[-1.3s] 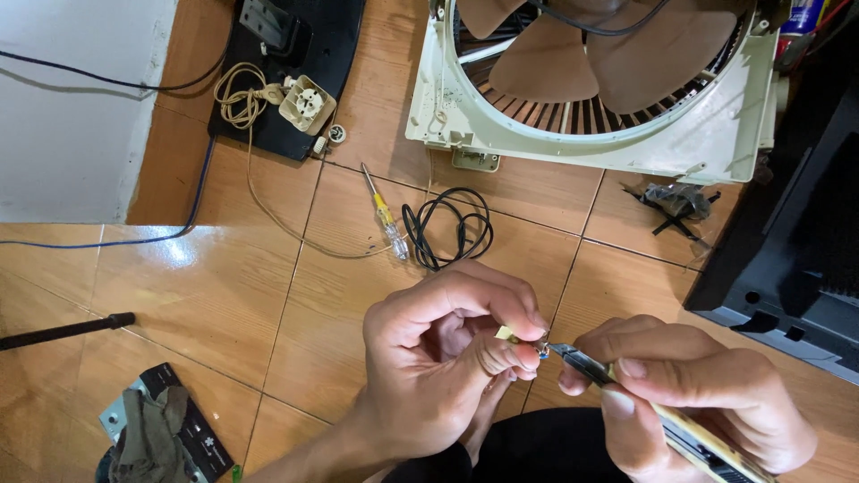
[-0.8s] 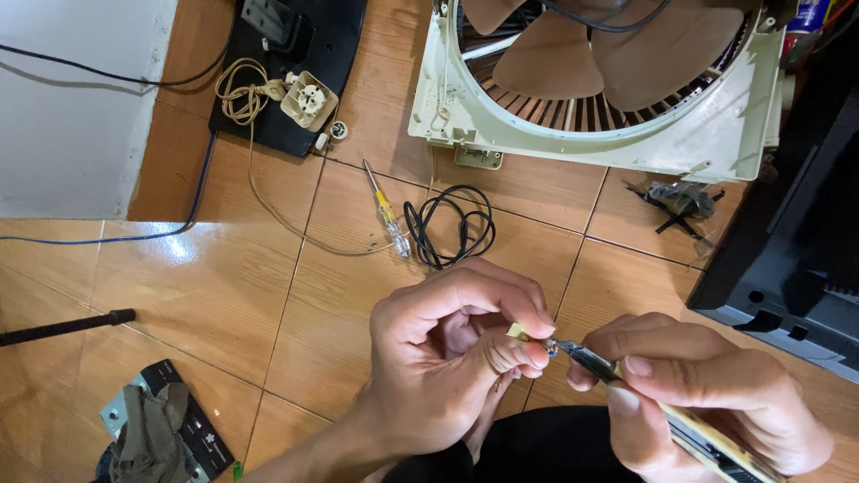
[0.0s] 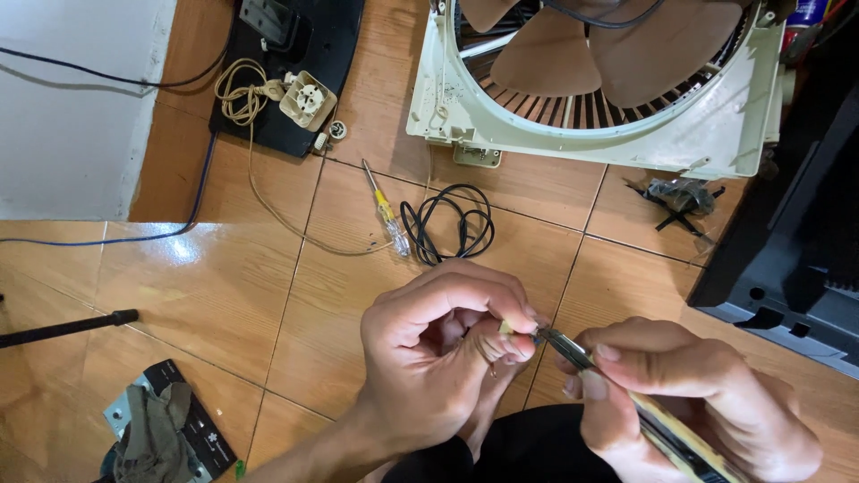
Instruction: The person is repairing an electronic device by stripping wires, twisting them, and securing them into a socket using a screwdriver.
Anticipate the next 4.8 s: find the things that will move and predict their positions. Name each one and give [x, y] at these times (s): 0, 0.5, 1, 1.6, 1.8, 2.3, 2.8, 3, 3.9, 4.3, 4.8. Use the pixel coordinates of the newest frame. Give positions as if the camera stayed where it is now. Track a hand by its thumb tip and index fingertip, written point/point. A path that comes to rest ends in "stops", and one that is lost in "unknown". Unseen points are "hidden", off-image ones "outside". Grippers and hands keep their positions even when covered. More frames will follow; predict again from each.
yellow utility knife: [647, 415] [664, 435] [663, 435] [660, 430] [656, 427] [648, 422] [629, 407] [619, 408] [625, 437] [623, 438] [609, 448]
small cream and metal switch part: [523, 333] [526, 341] [533, 343] [532, 340] [529, 338] [523, 328] [505, 326] [493, 328] [505, 357] stops
left hand: [531, 332]/[519, 316] [535, 350]/[526, 326] [540, 351]/[531, 327] [540, 346]/[531, 325] [538, 342]/[528, 322] [532, 344]/[524, 319] [507, 324]/[500, 311] [497, 336]/[490, 313] [509, 355]/[503, 343] [517, 357]/[511, 347] [512, 355]/[501, 351]
right hand: [587, 374]/[620, 370] [619, 411]/[637, 386] [618, 407]/[633, 380] [616, 412]/[611, 379] [611, 418]/[607, 379] [589, 388]/[636, 368] [560, 356]/[589, 357] [562, 364]/[587, 363] [587, 410]/[582, 397] [591, 407]/[567, 397] [593, 411]/[578, 422]

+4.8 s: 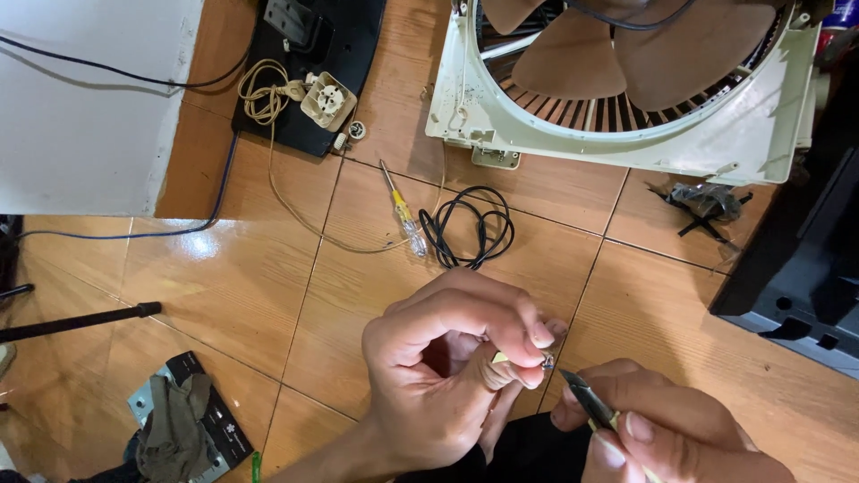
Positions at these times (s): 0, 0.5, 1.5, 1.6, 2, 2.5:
yellow utility knife: [631, 456] [609, 451] [622, 466] [624, 467] [609, 455] [604, 449]
left hand: [536, 356]/[525, 352] [537, 367]/[524, 355] [535, 364]/[520, 355] [532, 365]/[516, 356] [538, 375]/[519, 362] [540, 362]/[530, 361]
right hand: [616, 418]/[599, 428] [614, 431]/[595, 427] [625, 467]/[604, 431] [635, 461]/[605, 428] [606, 428]/[569, 417] [573, 441]/[579, 414]

